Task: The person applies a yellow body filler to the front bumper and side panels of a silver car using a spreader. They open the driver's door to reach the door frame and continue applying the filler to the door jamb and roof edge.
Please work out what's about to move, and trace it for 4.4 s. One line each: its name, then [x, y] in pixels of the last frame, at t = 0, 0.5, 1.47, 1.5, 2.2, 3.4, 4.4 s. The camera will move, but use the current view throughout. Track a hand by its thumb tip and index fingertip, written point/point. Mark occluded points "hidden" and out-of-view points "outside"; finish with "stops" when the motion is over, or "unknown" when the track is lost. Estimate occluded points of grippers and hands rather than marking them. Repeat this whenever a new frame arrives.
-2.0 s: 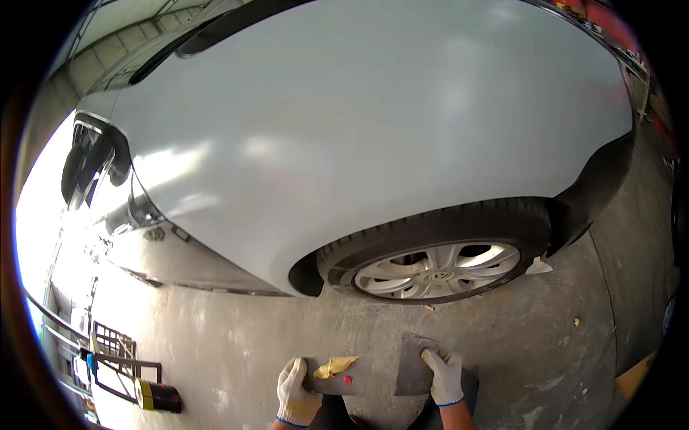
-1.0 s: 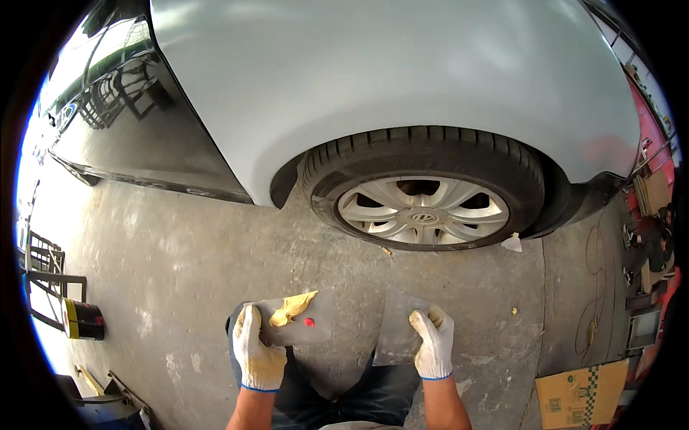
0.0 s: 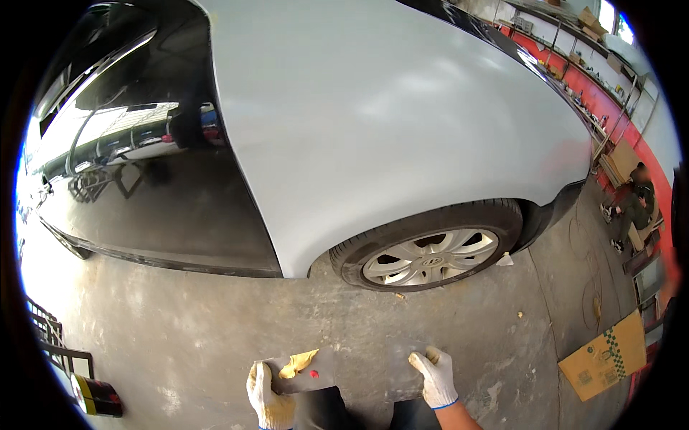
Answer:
metal spreader plate with yellow filler: [301, 372] [301, 390] [303, 265] [302, 264] [245, 271] hidden [652, 131]
plain gray metal spreader: [403, 372] [432, 375] [461, 227] [459, 225] [449, 121] hidden [650, 158]
left hand: [264, 367]/[272, 373] [239, 368]/[249, 380] [202, 279]/[223, 277] [201, 280]/[221, 277] [113, 305]/[136, 300] unknown
right hand: [410, 356]/[424, 368] [438, 354]/[434, 352] [460, 202]/[447, 207] [458, 201]/[444, 205] [443, 102]/[434, 111] unknown

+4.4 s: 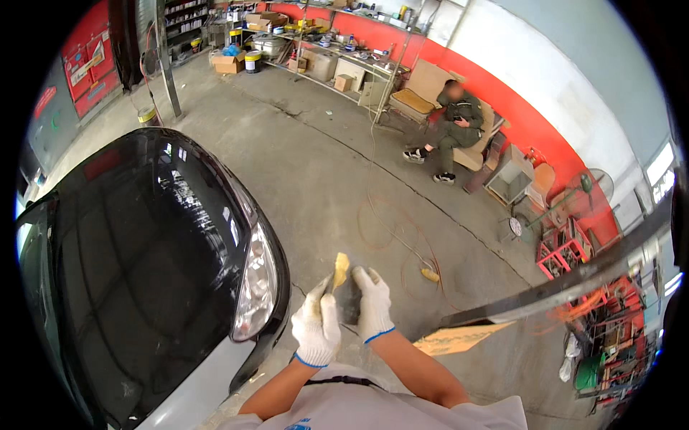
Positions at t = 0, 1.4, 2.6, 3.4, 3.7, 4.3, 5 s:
metal spreader plate with yellow filler: [328, 288] [229, 70] [113, 94] [63, 134] [50, 153] hidden hidden
plain gray metal spreader: [349, 293] [235, 75] [110, 97] [60, 126] [49, 148] hidden hidden
left hand: [327, 297]/[325, 281] [230, 72]/[227, 72] [113, 94]/[112, 96] [58, 136]/[60, 138] [46, 156]/[47, 157] unknown
right hand: [359, 270]/[359, 268] [236, 70]/[235, 74] [109, 94]/[108, 97] [61, 125]/[59, 127] [50, 146]/[48, 148] unknown

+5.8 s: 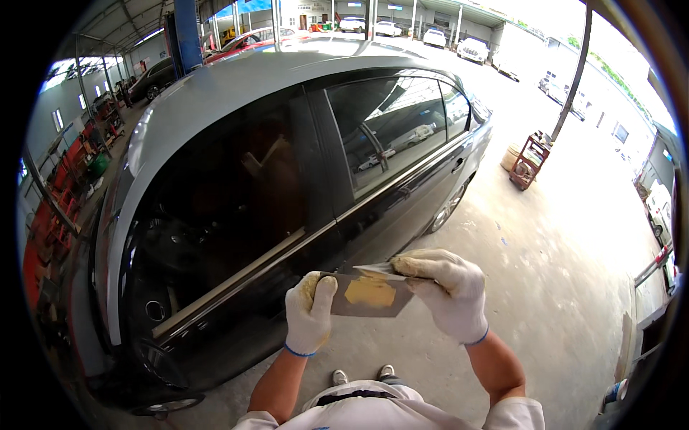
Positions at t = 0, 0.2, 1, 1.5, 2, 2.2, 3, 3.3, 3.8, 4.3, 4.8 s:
metal spreader plate with yellow filler: [365, 296] [381, 289] [397, 280] [401, 288] [398, 274] [389, 268] [402, 277] [385, 265] [346, 276] [344, 318] [312, 298]
plain gray metal spreader: [384, 269] [416, 270] [425, 290] [436, 259] [430, 272] [427, 271] [434, 257] [426, 251] [379, 283] [366, 290] [347, 308]
left hand: [329, 280]/[336, 286] [342, 268]/[351, 280] [372, 281]/[379, 289] [368, 278]/[374, 286] [371, 267]/[378, 275] [361, 265]/[369, 271] [368, 261]/[374, 268] [360, 257]/[365, 262] [315, 284]/[322, 284] [305, 318]/[312, 315] [277, 308]/[287, 307]
right hand: [408, 286]/[399, 264] [425, 277]/[416, 263] [424, 318]/[415, 301] [453, 271]/[450, 253] [430, 301]/[425, 286] [422, 300]/[416, 286] [438, 264]/[427, 254] [421, 273]/[412, 263] [382, 301]/[373, 299] [378, 292]/[361, 286] [354, 330]/[337, 326]

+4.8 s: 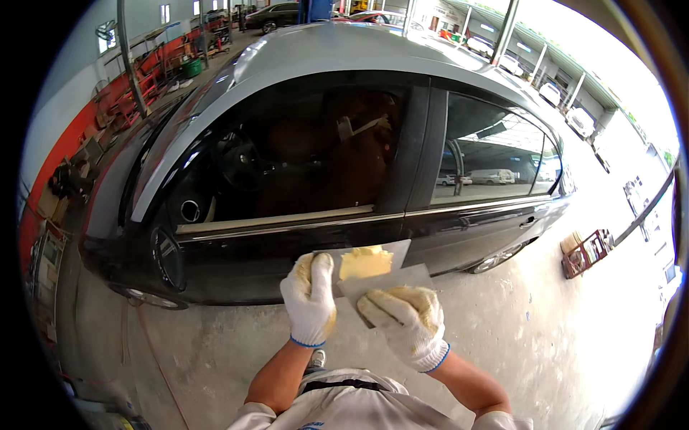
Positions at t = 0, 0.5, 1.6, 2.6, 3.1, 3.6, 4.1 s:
metal spreader plate with yellow filler: [362, 264] [392, 258] [418, 290] [428, 279] [422, 284] [423, 290] [431, 279]
plain gray metal spreader: [389, 290] [411, 283] [443, 289] [449, 298] [451, 292] [462, 277] [445, 302]
left hand: [325, 258]/[333, 262] [355, 254]/[362, 260] [414, 292]/[413, 298] [412, 266]/[413, 275] [408, 268]/[410, 275] [406, 267]/[408, 275] [411, 262]/[413, 271]
right hand: [383, 313]/[372, 302] [399, 314]/[393, 296] [462, 278]/[454, 279] [432, 321]/[431, 301] [433, 315]/[432, 297] [466, 296]/[472, 282] [423, 323]/[423, 306]

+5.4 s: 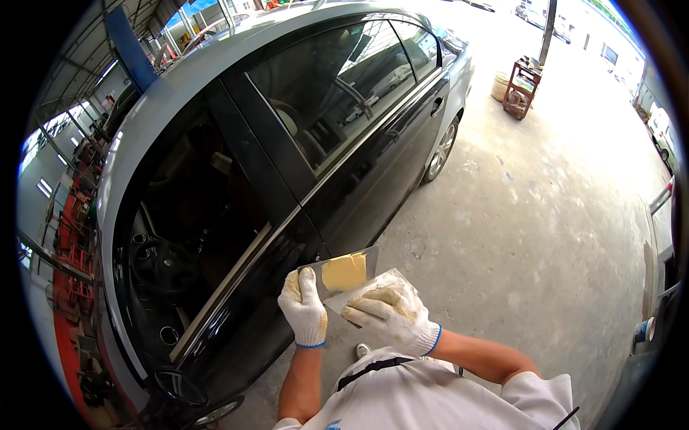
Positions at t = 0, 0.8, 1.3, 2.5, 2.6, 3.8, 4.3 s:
metal spreader plate with yellow filler: [341, 272] [341, 270] [341, 279] [339, 278] [337, 279] [351, 283] [338, 262]
plain gray metal spreader: [369, 296] [368, 292] [379, 251] [375, 250] [371, 257] [355, 260] [368, 268]
left hand: [307, 269]/[316, 276] [309, 270]/[320, 273] [311, 269]/[322, 273] [306, 269]/[316, 275] [307, 268]/[317, 275] [311, 270]/[321, 274] [321, 267]/[330, 267]
right hand: [371, 324]/[350, 313] [371, 312]/[352, 302] [382, 283]/[362, 268] [378, 281]/[358, 263] [372, 290]/[353, 273] [375, 270]/[364, 254] [375, 244]/[369, 246]

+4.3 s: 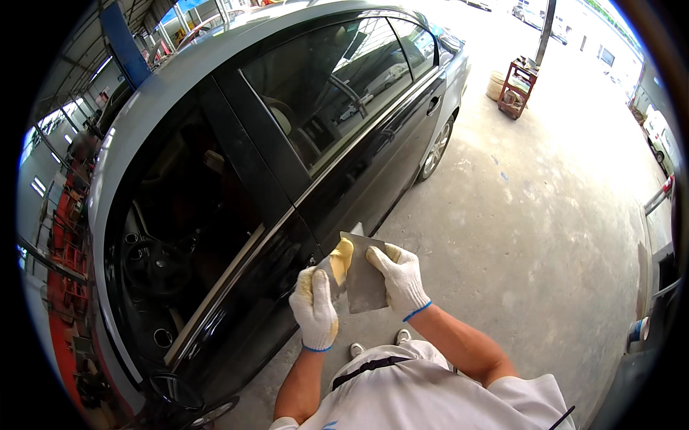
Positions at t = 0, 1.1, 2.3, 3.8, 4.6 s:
metal spreader plate with yellow filler: [335, 268] [336, 271] [349, 284] [343, 294] [336, 280]
plain gray metal spreader: [365, 273] [362, 283] [375, 290] [378, 285] [372, 278]
left hand: [317, 273]/[326, 272] [302, 273]/[313, 276] [316, 281]/[326, 288] [318, 283]/[328, 289] [306, 277]/[316, 282]
right hand: [372, 248]/[366, 250] [362, 315]/[344, 303] [376, 317]/[360, 306] [372, 323]/[355, 311] [382, 301]/[369, 290]

